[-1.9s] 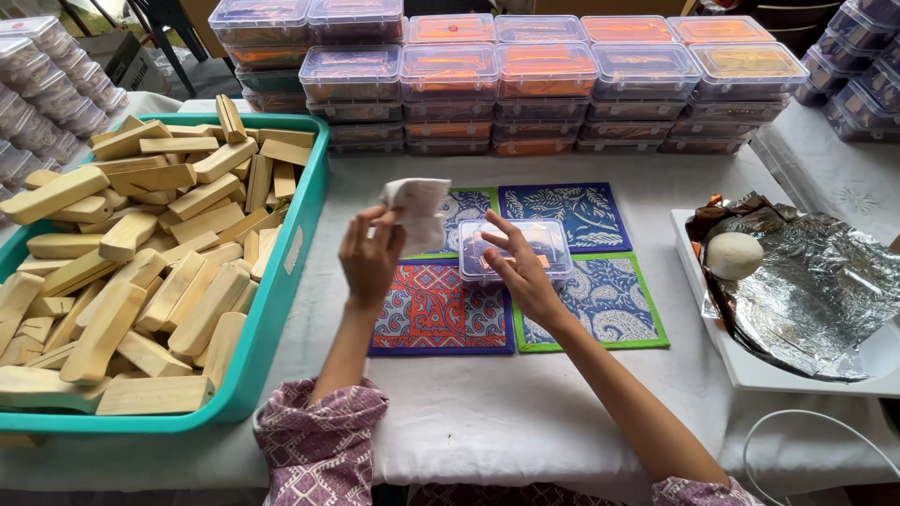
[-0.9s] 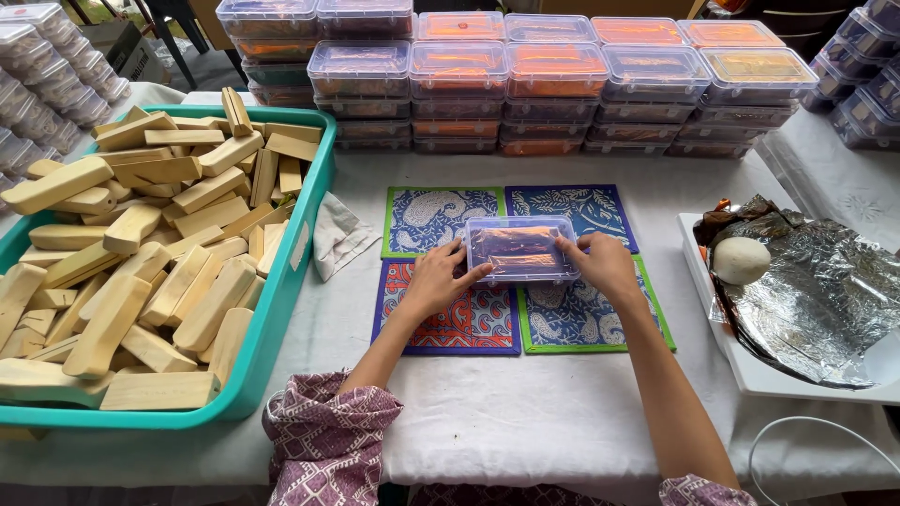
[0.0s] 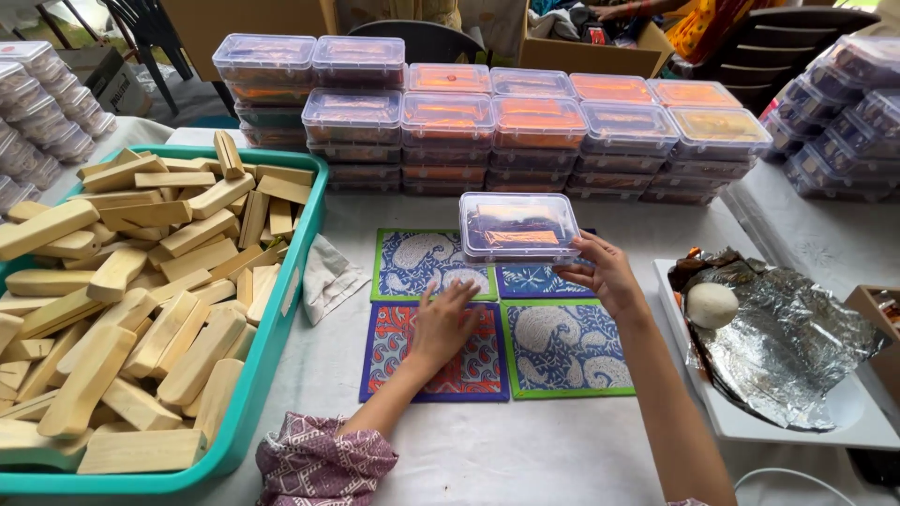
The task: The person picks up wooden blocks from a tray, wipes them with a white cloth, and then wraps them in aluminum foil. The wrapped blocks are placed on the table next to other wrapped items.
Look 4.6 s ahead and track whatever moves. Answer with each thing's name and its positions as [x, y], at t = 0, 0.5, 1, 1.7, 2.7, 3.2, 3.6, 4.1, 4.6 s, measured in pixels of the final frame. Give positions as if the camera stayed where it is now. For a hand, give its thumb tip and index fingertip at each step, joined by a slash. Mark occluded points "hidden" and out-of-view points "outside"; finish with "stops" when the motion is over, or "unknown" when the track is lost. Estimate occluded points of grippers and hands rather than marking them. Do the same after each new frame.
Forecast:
clear plastic lidded box: [519, 228] [495, 97] [458, 75] [452, 69] [424, 47] [423, 45] [428, 70] stops
left hand: [481, 310]/[477, 287] [502, 315]/[495, 293] [508, 315]/[503, 296] [514, 319]/[508, 298] [516, 309]/[506, 289] [512, 306]/[503, 285] [508, 305]/[501, 284] [490, 307]/[482, 279] [434, 284]/[429, 283]
right hand: [579, 239]/[570, 230] [549, 107]/[543, 116] [502, 76]/[502, 83] [496, 73]/[499, 75] [412, 81]/[408, 49] [433, 73]/[420, 57] [433, 58]/[428, 42] [457, 211]/[452, 195] [460, 300]/[459, 285]

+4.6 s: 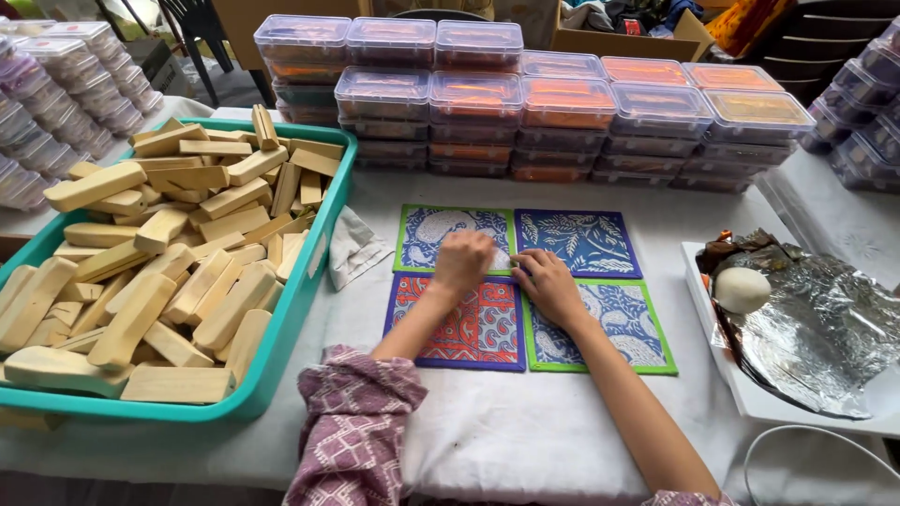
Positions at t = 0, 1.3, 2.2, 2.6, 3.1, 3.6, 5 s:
white cloth: [356, 247] [553, 265] [552, 285] stops
left hand: [490, 251]/[485, 250] [521, 251]/[505, 235] [278, 180]/[248, 170] [290, 211]/[268, 190] [280, 172]/[232, 120] [312, 235]/[301, 221] [284, 326]/[283, 288]
right hand: [515, 269]/[515, 255] [618, 238]/[578, 229] [543, 285]/[551, 263] stops

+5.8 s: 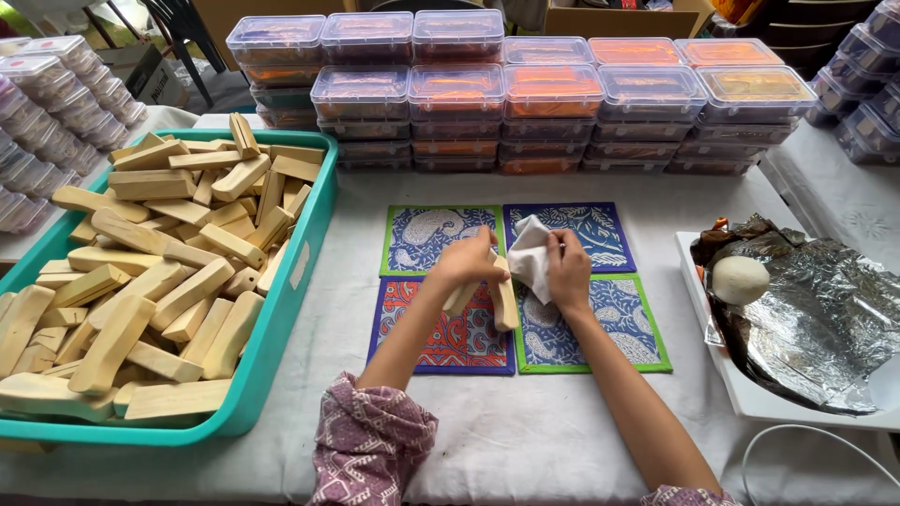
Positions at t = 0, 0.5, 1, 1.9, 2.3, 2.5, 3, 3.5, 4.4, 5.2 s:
white cloth: [530, 257] [584, 241] [576, 242] [545, 279] [547, 275] [550, 255] [547, 240] [531, 280] [534, 262] [544, 249]
pale wooden block: [460, 295] [476, 267] [517, 232] [520, 233] [513, 243] [520, 246] [548, 262] [493, 244] [518, 242] [534, 252]
pale wooden block: [502, 295] [449, 275] stops
left hand: [510, 284]/[496, 243] [502, 266]/[487, 242] [530, 257]/[512, 231] [540, 279]/[537, 233] [519, 250]/[507, 221] [519, 244]/[505, 236] [558, 302]/[550, 254] [522, 262]/[490, 209] [539, 285]/[519, 241] [548, 280]/[543, 251]
right hand: [547, 234]/[546, 235] [599, 217]/[577, 213] [602, 223]/[570, 210] [559, 227]/[530, 225] [558, 227]/[542, 237] [578, 219]/[555, 225] [583, 222]/[560, 223] [529, 238]/[520, 236] [556, 224]/[539, 220] [580, 221]/[556, 225]

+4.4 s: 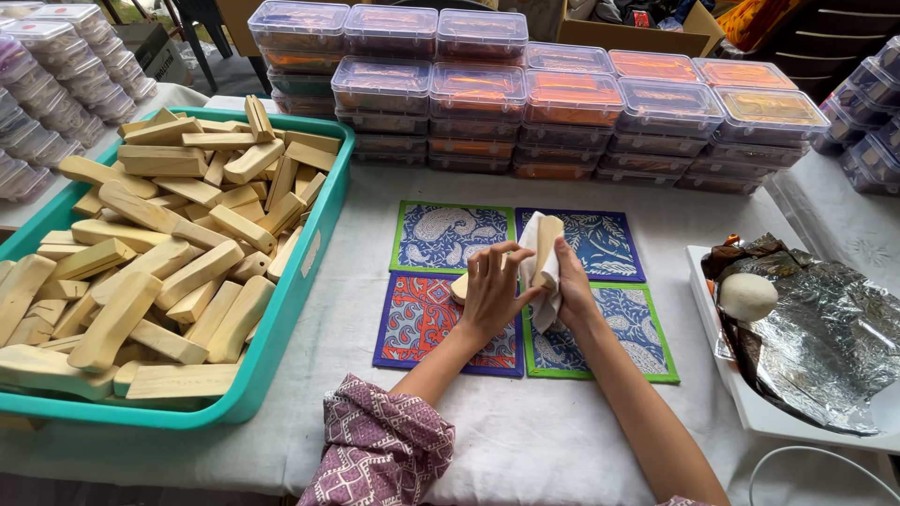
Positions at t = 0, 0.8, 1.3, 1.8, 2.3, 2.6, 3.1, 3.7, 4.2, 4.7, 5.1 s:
white cloth: [540, 274] [549, 261] [536, 264] [536, 246] [561, 250] [555, 259] [532, 282] [562, 256] [547, 254] [550, 288] [550, 268]
pale wooden block: [547, 253] [563, 264] [549, 260] [528, 256] [530, 263] stops
pale wooden block: [461, 287] [461, 287] [461, 287] [493, 266] [505, 227] [562, 258] [527, 237] [553, 260] [564, 255] [524, 258] [541, 258]
left hand: [545, 297]/[530, 252] [556, 292]/[553, 264] [549, 305]/[535, 237] [505, 277]/[490, 239] [502, 224]/[474, 203] [558, 287]/[540, 263] [539, 277]/[504, 222] [527, 257]/[522, 256] [552, 294]/[524, 236] [527, 266]/[501, 223] [510, 247]/[510, 260]
right hand: [564, 237]/[546, 232] [588, 237]/[562, 239] [568, 240]/[550, 230] [536, 263]/[534, 237] [590, 232]/[569, 224] [594, 231]/[577, 213] [545, 243]/[527, 232] [605, 231]/[575, 229] [589, 234]/[561, 225] [549, 244]/[538, 250] [595, 236]/[555, 219]

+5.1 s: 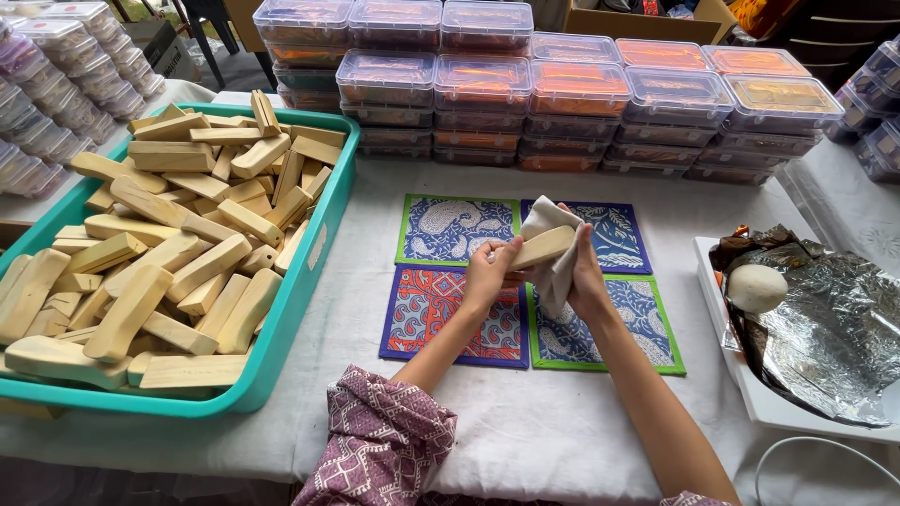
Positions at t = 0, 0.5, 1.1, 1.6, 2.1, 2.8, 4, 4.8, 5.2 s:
white cloth: [554, 259] [583, 237] [561, 291] [575, 249] [547, 243] [529, 252] [575, 235] [562, 233] [554, 237]
pale wooden block: [530, 251] [530, 251] [530, 251] [530, 251] hidden hidden [551, 268] [556, 279] [558, 279]
pale wooden block: [543, 247] [580, 253] [546, 240] [575, 256] [549, 267] [496, 245] stops
left hand: [514, 238]/[514, 251] [558, 294]/[539, 240] [549, 282]/[519, 217] [557, 274]/[548, 262] [557, 269]/[533, 241] [508, 249]/[491, 227] [550, 277]/[535, 260] [571, 304]/[561, 275] [562, 303]/[558, 267]
right hand: [600, 227]/[560, 210] [624, 226]/[587, 219] [582, 227]/[569, 246] [622, 229]/[588, 227] [577, 230]/[556, 222] [538, 255]/[531, 237] [594, 221]/[580, 224] [592, 224]/[566, 226] [573, 231]/[563, 226]

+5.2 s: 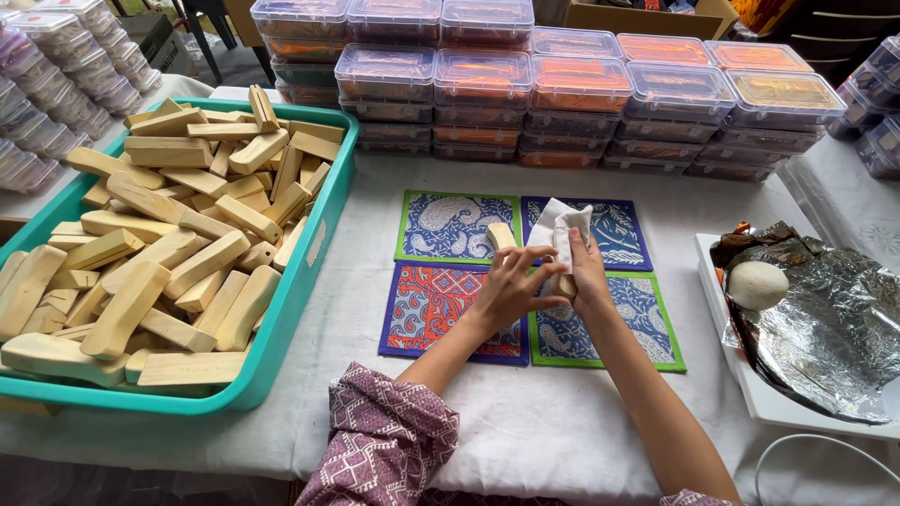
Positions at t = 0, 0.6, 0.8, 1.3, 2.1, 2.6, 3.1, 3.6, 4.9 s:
white cloth: [558, 235] [550, 249] [563, 241] [539, 249] [344, 245] [353, 241] stops
pale wooden block: [565, 277] [528, 218] [538, 239] [538, 246] [537, 258] [540, 251] [568, 241] [549, 247] [534, 248]
pale wooden block: [502, 239] [502, 239] [502, 239] [502, 239] [502, 239] [506, 252] [493, 232] [493, 240] [519, 248]
left hand: [567, 301]/[563, 265] [533, 263]/[508, 215] [541, 259]/[517, 220] [538, 258]/[525, 219] [389, 228]/[387, 214] [533, 284]/[519, 251] [459, 224]/[470, 217] [494, 254]/[473, 233] [529, 262]/[495, 219]
right hand: [577, 228]/[567, 224] [549, 237]/[542, 233] [567, 237]/[568, 234] [545, 249]/[538, 233] [535, 251]/[545, 240] [539, 259]/[551, 233] [561, 247]/[583, 221] [556, 256]/[570, 245] [537, 251]/[537, 238]

